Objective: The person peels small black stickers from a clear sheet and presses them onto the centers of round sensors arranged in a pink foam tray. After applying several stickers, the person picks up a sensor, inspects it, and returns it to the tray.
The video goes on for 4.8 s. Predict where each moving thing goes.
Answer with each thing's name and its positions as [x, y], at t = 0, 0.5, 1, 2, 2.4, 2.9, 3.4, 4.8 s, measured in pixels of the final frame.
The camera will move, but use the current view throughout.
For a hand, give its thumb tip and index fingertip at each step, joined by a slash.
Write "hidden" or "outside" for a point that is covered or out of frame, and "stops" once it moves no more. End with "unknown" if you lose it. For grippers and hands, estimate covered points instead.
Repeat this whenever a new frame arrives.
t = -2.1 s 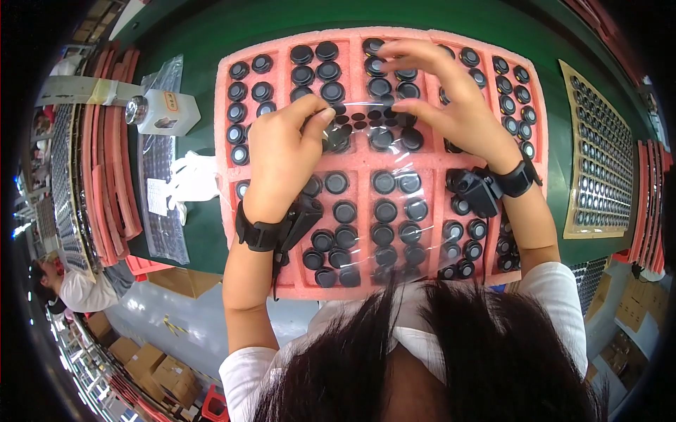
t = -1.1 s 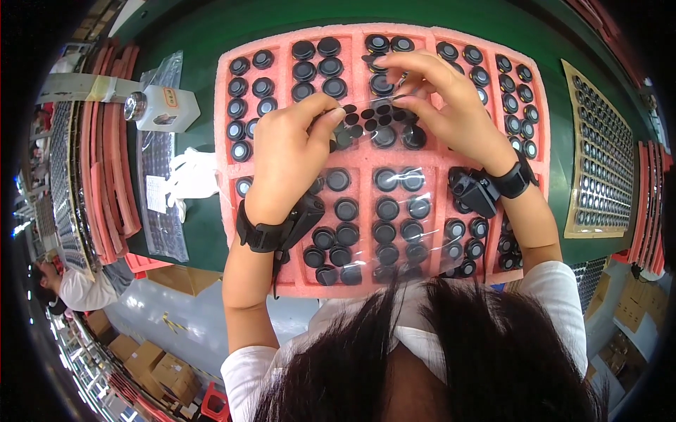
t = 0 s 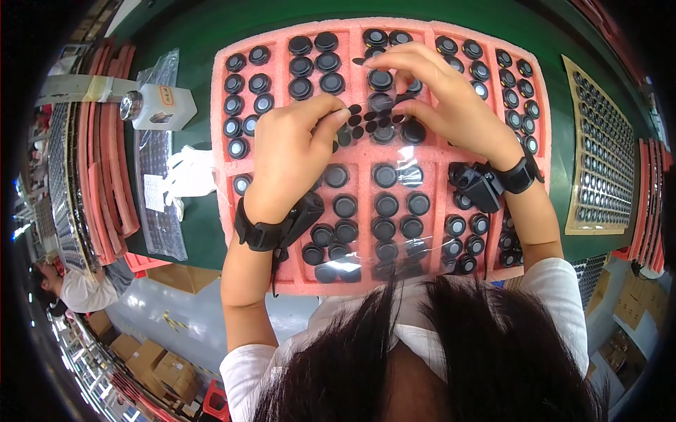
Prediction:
small black round sticker: [359, 61] [361, 75] [382, 4] outside outside [364, 0] [360, 9] [400, 37]
small black round sticker: hidden hidden [392, 43] [374, 38] stops
left hand: [339, 114]/[339, 112] [333, 109]/[333, 110] [328, 115]/[326, 112] [330, 118]/[326, 117] stops
right hand: [403, 105]/[371, 67] [402, 106]/[371, 84] [399, 46]/[388, 5] [376, 37]/outside [377, 36]/outside [380, 46]/[369, 4] [378, 54]/[363, 10] [411, 35]/[412, 34]

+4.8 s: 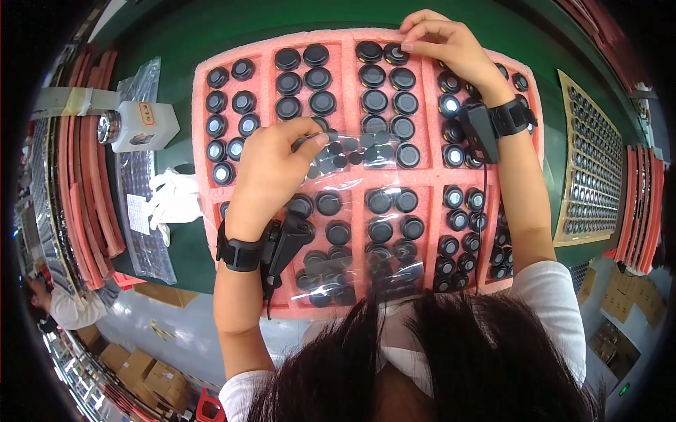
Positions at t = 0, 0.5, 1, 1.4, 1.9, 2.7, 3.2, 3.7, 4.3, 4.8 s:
clear sheet of black stickers: [358, 211] [358, 212] [359, 213] [359, 211] [365, 205] [376, 197] [358, 193] [352, 205] [332, 204] [334, 202]
left hand: [318, 140]/[316, 139] [319, 139]/[315, 138] [319, 139]/[315, 138] [318, 139]/[316, 138] [323, 134]/[319, 129] [318, 123]/[316, 113] [297, 107]/[300, 98] [312, 116]/[315, 121] [291, 104]/[300, 110] [293, 102]/[302, 109]
right hand: [409, 48]/[409, 48] [404, 53]/[402, 50] [403, 54]/[403, 50] [401, 39]/[400, 22] [364, 99]/[352, 70] [351, 122]/[368, 111] [348, 111]/[352, 94] [350, 116]/[356, 94] [368, 97]/[363, 78] [364, 101]/[345, 66]

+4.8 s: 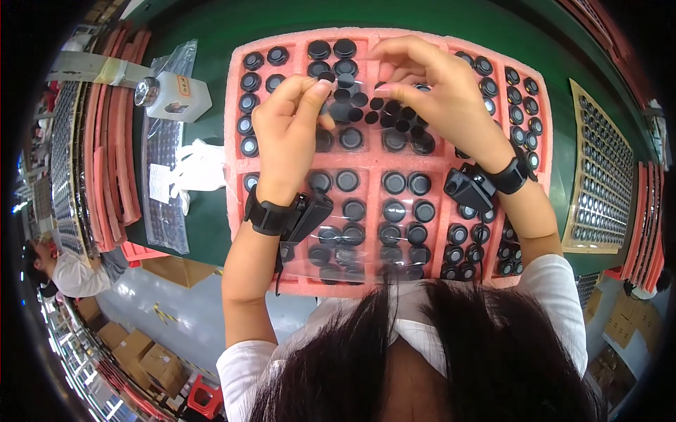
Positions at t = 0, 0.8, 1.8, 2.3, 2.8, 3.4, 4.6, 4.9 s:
clear sheet of black stickers: [354, 177] [356, 187] [287, 189] [293, 215] [290, 222] [278, 198] [276, 223] [278, 223]
pink foam tray: [391, 162] [391, 162] [391, 162] [396, 146] [414, 159] stops
small black round sticker: hidden hidden [373, 92] [347, 86] [329, 82] hidden [297, 121] [303, 119]
left hand: [324, 85]/[332, 92] [349, 102]/[351, 110] [218, 125]/[231, 126] [232, 149]/[239, 136] [248, 150]/[262, 137] [247, 122]/[252, 131] [268, 168]/[265, 169] [268, 166]/[267, 168]
right hand: [387, 89]/[372, 58] [381, 100]/[363, 40] [384, 80]/[369, 14] [426, 42]/[407, 24] [341, 70]/[327, 41] [315, 113]/[291, 78] [313, 110]/[280, 80] [330, 123]/[306, 85]

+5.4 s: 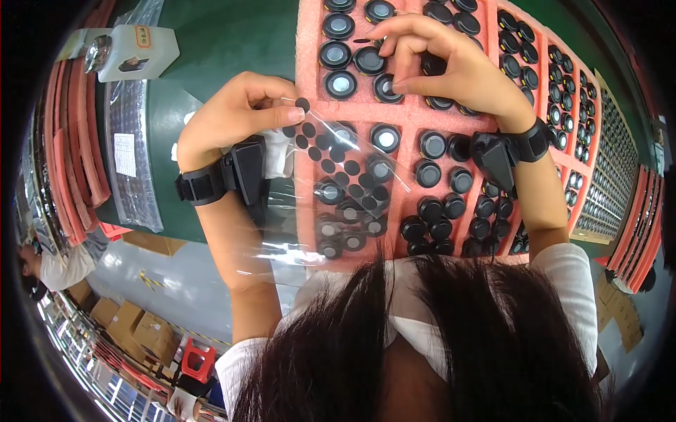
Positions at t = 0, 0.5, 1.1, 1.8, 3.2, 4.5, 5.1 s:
clear sheet of black stickers: [315, 195] [314, 195] [314, 192] [314, 191] [340, 192] [315, 207] [314, 206]
small black round sticker: hidden hidden hidden hidden [344, 99] [335, 83] [328, 81]
left hand: [301, 116]/[301, 115] [301, 115]/[297, 115] [301, 114]/[299, 114] [302, 113]/[301, 113] [346, 116]/[314, 117] [324, 148]/[309, 139] [327, 141]/[305, 138]
right hand: [400, 86]/[368, 37] [402, 87]/[374, 53] [407, 33]/[411, 25] [400, 39]/[405, 33] [364, 98]/[363, 87] [348, 80]/[350, 70] [366, 57]/[350, 25]

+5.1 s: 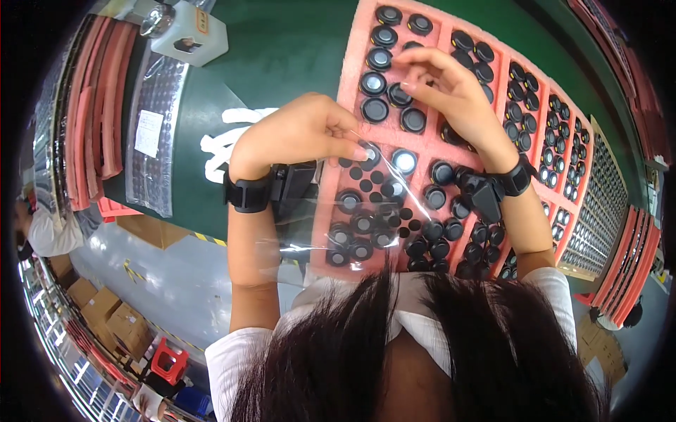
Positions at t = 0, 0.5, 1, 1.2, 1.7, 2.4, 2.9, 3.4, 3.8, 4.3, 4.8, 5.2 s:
right hand: [403, 93]/[395, 63] [396, 112]/[384, 91] [391, 110]/[384, 88] [384, 113]/[382, 96] [384, 108]/[384, 102] [381, 107]/[380, 98] [380, 107]/[380, 100] [374, 117]/[372, 110] [386, 113]/[387, 89] [390, 105]/[393, 83] [389, 105]/[383, 94] [387, 106]/[382, 96]

